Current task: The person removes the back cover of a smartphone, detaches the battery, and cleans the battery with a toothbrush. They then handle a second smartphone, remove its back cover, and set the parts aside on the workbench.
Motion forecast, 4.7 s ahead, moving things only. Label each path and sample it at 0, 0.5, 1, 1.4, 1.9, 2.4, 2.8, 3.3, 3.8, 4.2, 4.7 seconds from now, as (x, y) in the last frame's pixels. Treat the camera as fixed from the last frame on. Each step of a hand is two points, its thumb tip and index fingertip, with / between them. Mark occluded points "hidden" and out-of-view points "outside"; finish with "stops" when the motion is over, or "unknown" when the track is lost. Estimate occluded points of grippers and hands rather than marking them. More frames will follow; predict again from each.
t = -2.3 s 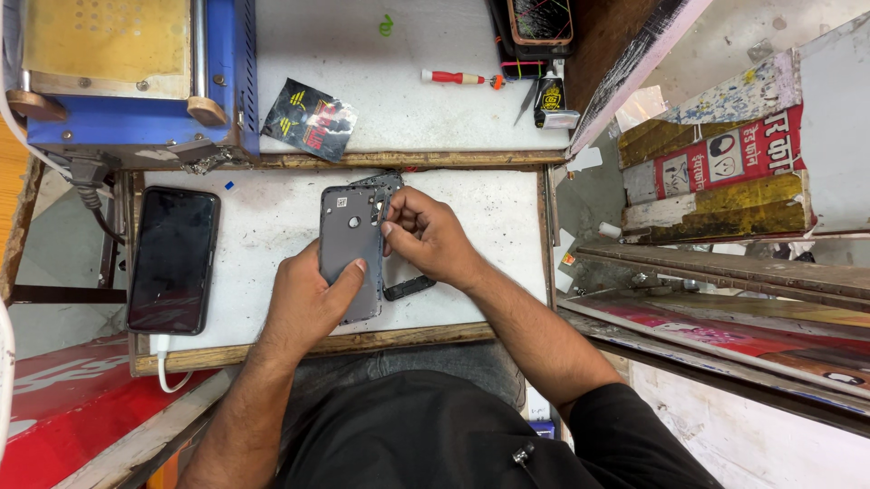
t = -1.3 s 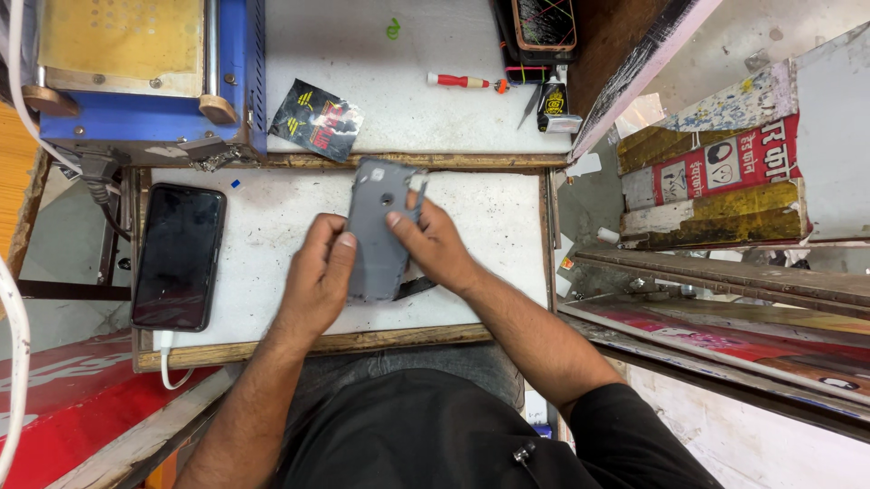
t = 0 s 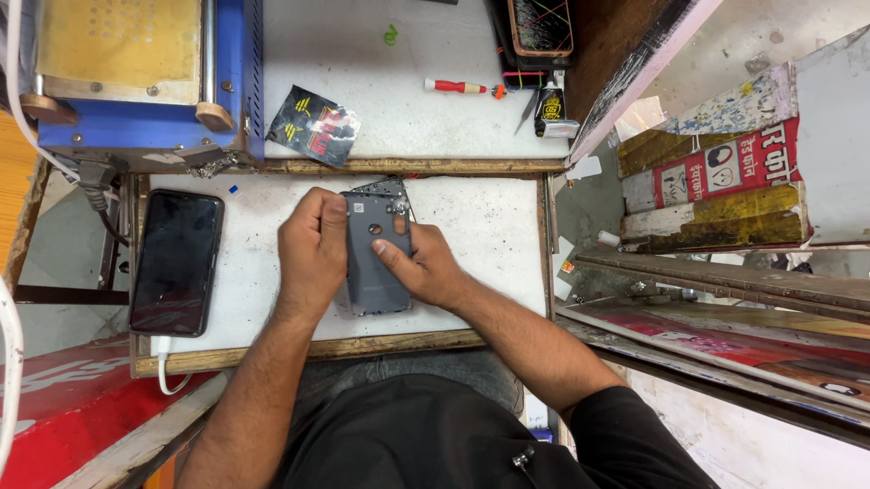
grey phone back cover: (377, 253) (383, 246) (439, 199) (429, 191) (422, 189) (413, 189) (441, 175) (442, 199) (449, 198) (459, 195) (459, 186)
opened smartphone: (387, 193) (387, 193) (395, 245) (369, 241) (311, 231) stops
left hand: (341, 200)/(346, 219) (350, 204)/(354, 213) (382, 251)/(408, 226) (351, 262)/(355, 213) (379, 229)/(381, 230) (373, 202)/(374, 224) (384, 213)/(395, 203) (373, 201)/(388, 221) (376, 206)/(374, 211) (378, 228)/(374, 237) (387, 244)/(383, 231)
right hand: (377, 245)/(373, 241) (387, 237)/(377, 239) (444, 174)/(430, 170) (430, 163)/(416, 163) (428, 165)/(411, 166) (388, 210)/(380, 215) (416, 194)/(399, 209) (406, 200)/(388, 220) (413, 198)/(397, 216) (424, 189)/(411, 203) (428, 190)/(413, 204)

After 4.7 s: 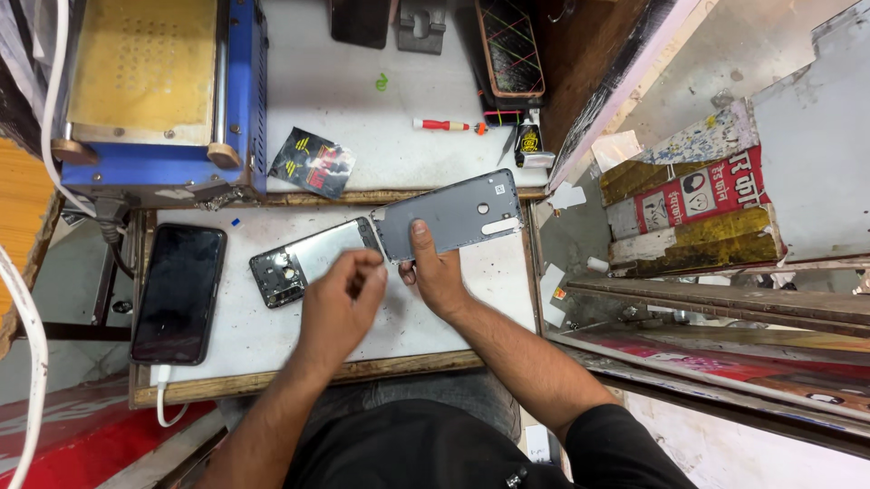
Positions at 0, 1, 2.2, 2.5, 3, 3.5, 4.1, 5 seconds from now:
grey phone back cover: (449, 216) (445, 228) (365, 240) (300, 245) (269, 277) stops
opened smartphone: (314, 261) (314, 261) (387, 293) (391, 301) (428, 274) (398, 268) (383, 262) (383, 262)
red and white screwdriver: (449, 125) (449, 125) (449, 125) (449, 125) (449, 125) (444, 125) (371, 201) (298, 257)
left hand: (382, 273)/(378, 261) (382, 255)/(385, 268) (380, 322)/(384, 285) (393, 329)/(388, 287) (425, 324)/(429, 291) (399, 300)/(410, 252) (320, 293)/(298, 252) (304, 258)/(272, 227)
right hand: (420, 221)/(406, 235) (414, 234)/(395, 259) (396, 221)/(390, 210) (310, 218)/(303, 207) (310, 269)/(288, 258) (464, 147)/(448, 117) (394, 206)/(383, 179) (375, 311)/(358, 269)

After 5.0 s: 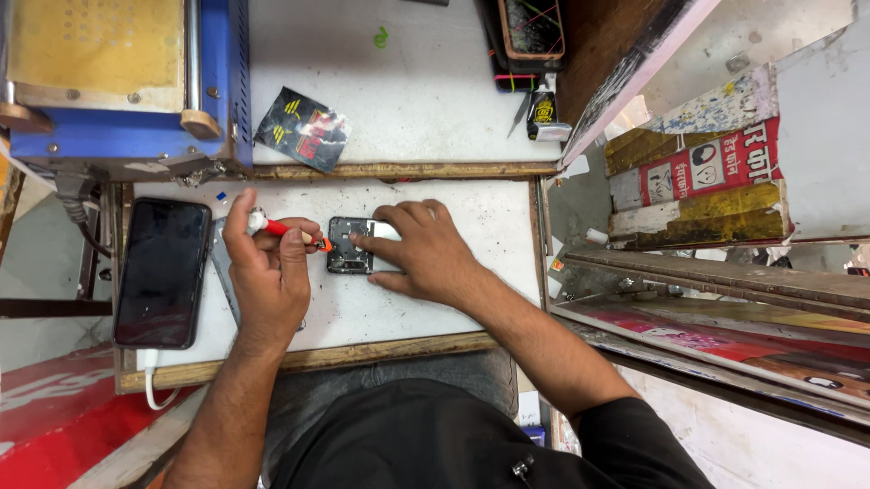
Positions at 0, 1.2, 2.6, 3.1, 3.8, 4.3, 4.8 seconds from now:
red and white screwdriver: (290, 232) (265, 253) hidden (298, 252) (312, 163) (365, 100) (365, 100)
left hand: (296, 231)/(260, 197) (276, 244)/(241, 228) (317, 261)/(309, 231) (307, 258)/(293, 224) (325, 189)/(313, 128) (346, 224)/(314, 168) (352, 225)/(333, 184)
right hand: (372, 286)/(354, 243) (426, 199)/(413, 187) (453, 179)/(442, 168) (439, 196)/(429, 184) (382, 273)/(374, 232) (393, 252)/(385, 211) (398, 221)/(380, 204)

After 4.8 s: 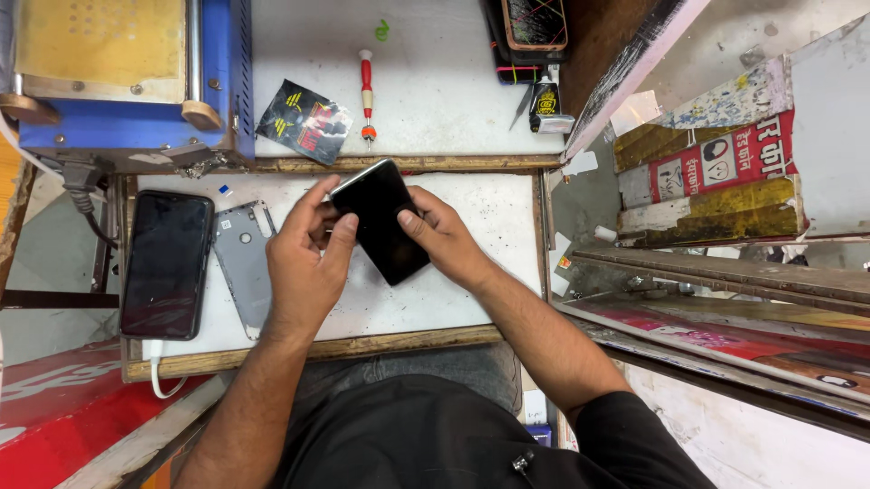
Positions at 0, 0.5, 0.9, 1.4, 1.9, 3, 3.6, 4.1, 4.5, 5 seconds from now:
opened smartphone: (385, 221) (398, 225) (393, 216) (396, 206) (361, 216) (319, 201) (324, 199) (324, 198) (339, 202) (352, 207)
left hand: (355, 219)/(336, 179) (360, 210)/(366, 195) (362, 206)/(361, 194) (382, 223)/(366, 197) (330, 225)/(306, 189) (352, 203)/(306, 173) (359, 199)/(308, 172) (362, 200)/(309, 173) (378, 209)/(323, 171) (373, 210)/(336, 171)
right hand: (402, 215)/(384, 199) (411, 201)/(380, 195) (411, 203)/(388, 186) (418, 202)/(394, 180) (397, 231)/(390, 211) (381, 255)/(363, 233) (381, 247)/(368, 232) (380, 245)/(373, 234) (385, 237)/(375, 225) (385, 215)/(380, 179)

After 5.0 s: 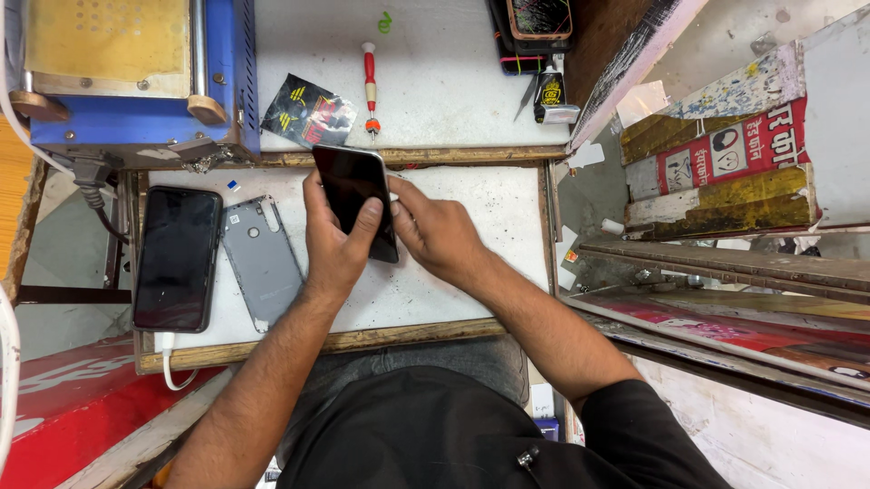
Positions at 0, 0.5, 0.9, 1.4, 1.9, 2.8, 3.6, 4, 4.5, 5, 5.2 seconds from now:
opened smartphone: (356, 201) (362, 197) (361, 203) (386, 218) (392, 222) (354, 231) (365, 225) (371, 224) (391, 220) (358, 212) (364, 213)
left hand: (377, 204)/(340, 166) (401, 226)/(331, 162) (381, 235)/(324, 165) (382, 231)/(368, 186) (386, 228)/(388, 195) (329, 193)/(313, 200) (340, 183)/(324, 187) (361, 184)/(344, 190) (375, 210)/(379, 162) (402, 248)/(307, 174) (403, 246)/(315, 172)
right hand: (389, 209)/(384, 173) (405, 181)/(394, 166) (408, 200)/(394, 183) (429, 229)/(393, 191) (426, 224)/(400, 203) (430, 258)/(393, 231) (427, 249)/(396, 225) (399, 235)/(372, 205) (388, 207)/(377, 178) (397, 217)/(389, 175) (401, 210)/(391, 172)

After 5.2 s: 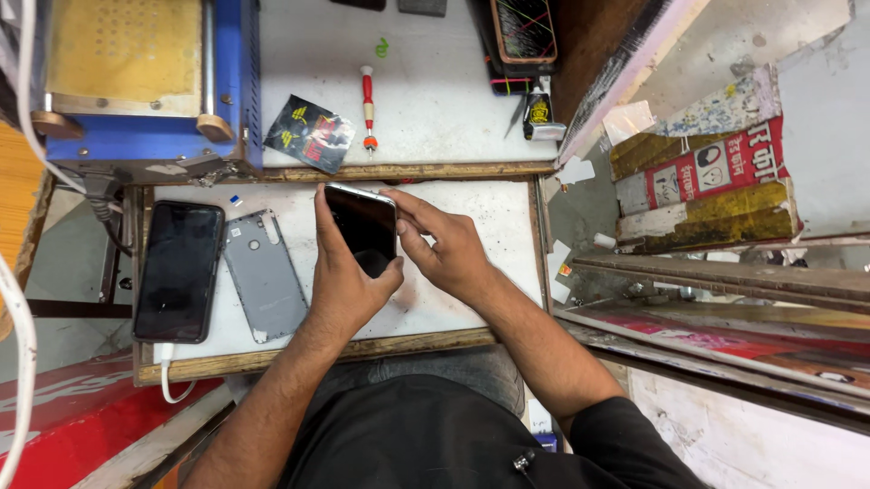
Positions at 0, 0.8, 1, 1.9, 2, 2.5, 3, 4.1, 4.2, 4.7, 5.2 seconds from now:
opened smartphone: (362, 228) (376, 231) (388, 242) (396, 272) (398, 271) (392, 262) stops
phone inner frame with metal plate: hidden hidden hidden (399, 274) (401, 273) (396, 264) (402, 276) (399, 266) (398, 268) (402, 266) (358, 236)
left hand: (399, 261)/(315, 189) (369, 257)/(361, 200) (372, 263)/(382, 215) (384, 319)/(378, 273) (375, 317)/(372, 267) (369, 306)/(364, 260) (358, 294)/(354, 265) (373, 310)/(346, 246) (374, 313)/(349, 243) (375, 309)/(354, 244) (307, 264)/(334, 262)
right hand: (397, 226)/(388, 189) (421, 238)/(395, 209) (429, 245)/(400, 216) (449, 305)/(427, 240) (450, 300)/(428, 241) (445, 286)/(425, 228) (458, 277)/(454, 241) (457, 265)/(451, 225) (457, 265)/(451, 223) (479, 269)/(451, 220) (462, 264)/(450, 236)

